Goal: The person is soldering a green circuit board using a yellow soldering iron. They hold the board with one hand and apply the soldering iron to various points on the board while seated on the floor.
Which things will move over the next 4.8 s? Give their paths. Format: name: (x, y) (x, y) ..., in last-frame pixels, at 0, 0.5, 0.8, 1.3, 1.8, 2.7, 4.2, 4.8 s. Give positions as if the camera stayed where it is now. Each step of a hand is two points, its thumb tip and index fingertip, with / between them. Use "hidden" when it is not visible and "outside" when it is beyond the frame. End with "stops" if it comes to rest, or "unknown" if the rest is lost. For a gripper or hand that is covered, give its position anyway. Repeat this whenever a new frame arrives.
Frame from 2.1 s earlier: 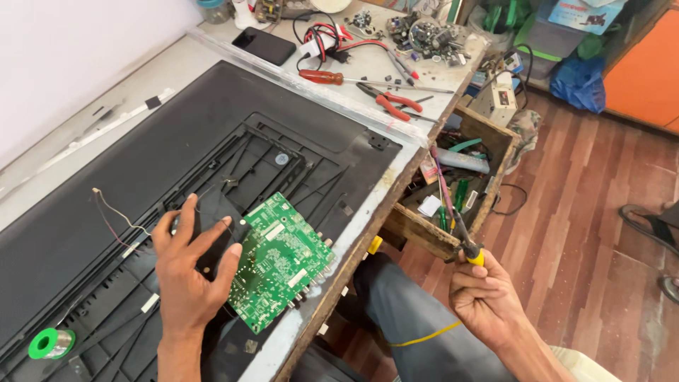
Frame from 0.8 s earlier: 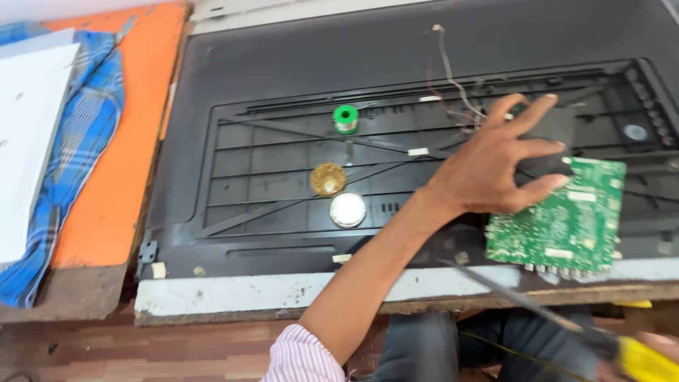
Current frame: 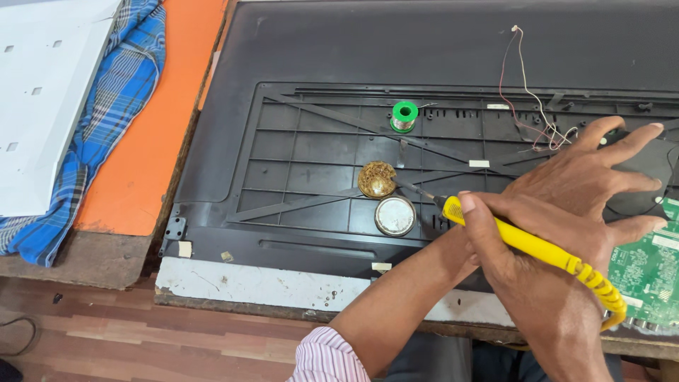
yellow soldering iron: (467, 214) outside outside outside outside outside outside outside
left hand: (660, 240)/(651, 194) (664, 235)/(670, 201) (664, 228)/(668, 199) stops
right hand: (465, 198)/(470, 194) outside outside outside outside outside outside outside

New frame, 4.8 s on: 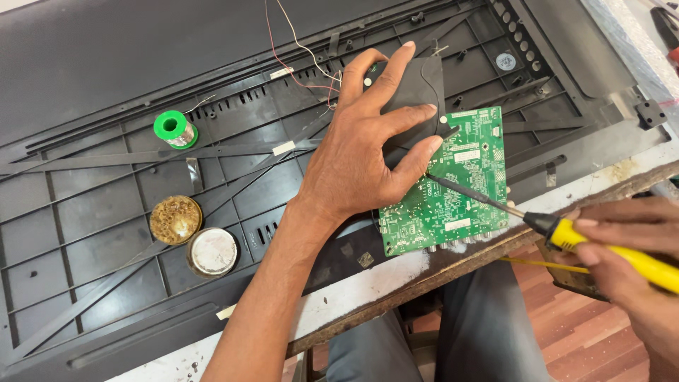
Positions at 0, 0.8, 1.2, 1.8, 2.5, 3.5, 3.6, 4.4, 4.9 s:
yellow soldering iron: (558, 230) (559, 227) (564, 229) (566, 212) (572, 175) (566, 173) (566, 171) (560, 163) (556, 229)
right hand: (589, 242)/(586, 219) (602, 235)/(596, 214) (606, 240)/(603, 220) (609, 233)/(600, 210) (609, 174)/(591, 154) (600, 180)/(586, 158) (597, 170)/(581, 148) (600, 164)/(581, 145) (591, 256)/(591, 231)

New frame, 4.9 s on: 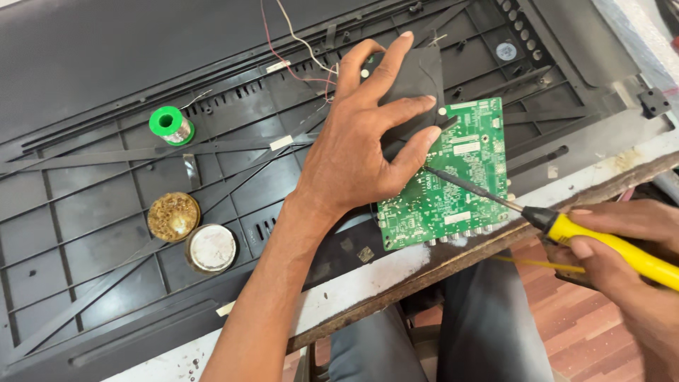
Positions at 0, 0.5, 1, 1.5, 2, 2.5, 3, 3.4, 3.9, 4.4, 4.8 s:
yellow soldering iron: (554, 224) (560, 214) (554, 197) (554, 230) (539, 250) (541, 239) (544, 212) (542, 220) (545, 221) (549, 222) (555, 221)
right hand: (589, 250)/(589, 225) (595, 218)/(584, 204) (589, 197)/(569, 195) (583, 235)/(574, 224) (552, 265)/(559, 246) (566, 255)/(567, 234) (570, 223)/(575, 194) (559, 237)/(571, 207) (569, 233)/(572, 212) (581, 230)/(580, 213) (592, 225)/(589, 206)

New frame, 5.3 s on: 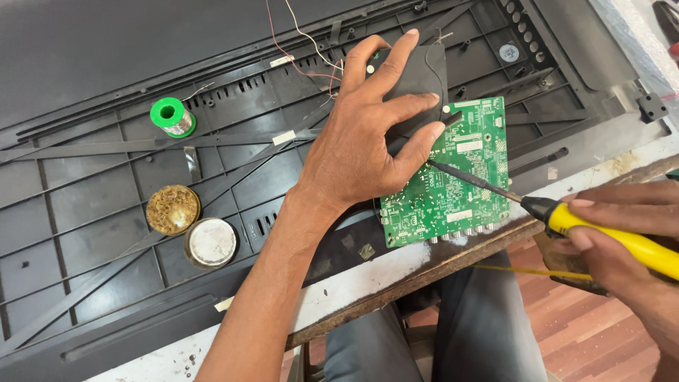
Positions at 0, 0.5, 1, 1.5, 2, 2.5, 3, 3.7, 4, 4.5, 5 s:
yellow soldering iron: (555, 214) (550, 199) (545, 184) (546, 186) (543, 195) (572, 196) (564, 196) (565, 191) (570, 188) (569, 162) (566, 148)
right hand: (589, 232)/(585, 205) (583, 220)/(577, 184) (567, 204)/(563, 165) (548, 200)/(542, 166) (577, 204)/(569, 183) (610, 199)/(598, 181) (597, 191)/(581, 177) (613, 202)/(602, 181) (591, 191)/(576, 170) (603, 168)/(587, 149) (593, 148)/(582, 130)

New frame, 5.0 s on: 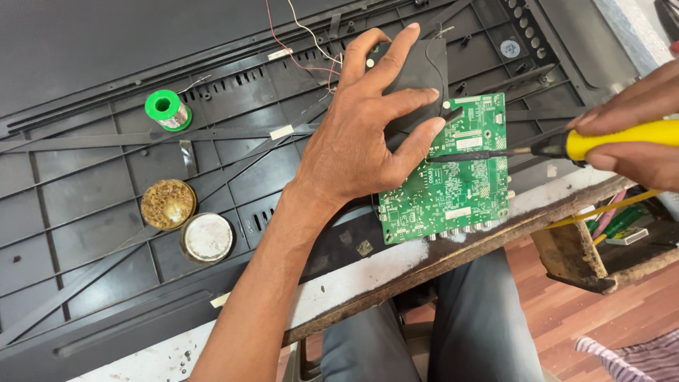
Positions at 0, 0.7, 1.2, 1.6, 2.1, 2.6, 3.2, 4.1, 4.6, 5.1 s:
yellow soldering iron: (569, 145) (565, 138) (561, 142) (564, 140) (569, 187) (531, 254) (508, 271) (473, 278) (471, 277) (480, 278)
right hand: (595, 146)/(584, 128) (590, 141)/(578, 119) (586, 147)/(574, 121) (590, 144)/(579, 121) (575, 193)/(568, 178) (530, 264)/(554, 250) (500, 291)/(526, 279) (469, 293)/(474, 294) (471, 296)/(472, 291) (470, 298)/(484, 295)

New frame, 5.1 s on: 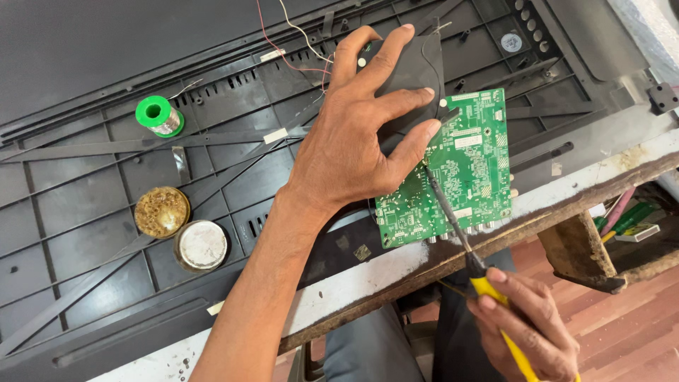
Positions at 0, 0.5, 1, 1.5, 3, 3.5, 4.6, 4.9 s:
yellow soldering iron: (480, 279) (493, 276) (485, 278) (489, 278) (574, 163) (578, 155) (573, 132) (563, 146)
right hand: (470, 300)/(483, 297) (491, 296)/(508, 288) (471, 301)/(488, 293) (480, 305)/(496, 297) (633, 162)/(610, 136) (610, 157)/(607, 133) (600, 127)/(579, 109) (599, 132)/(584, 112)

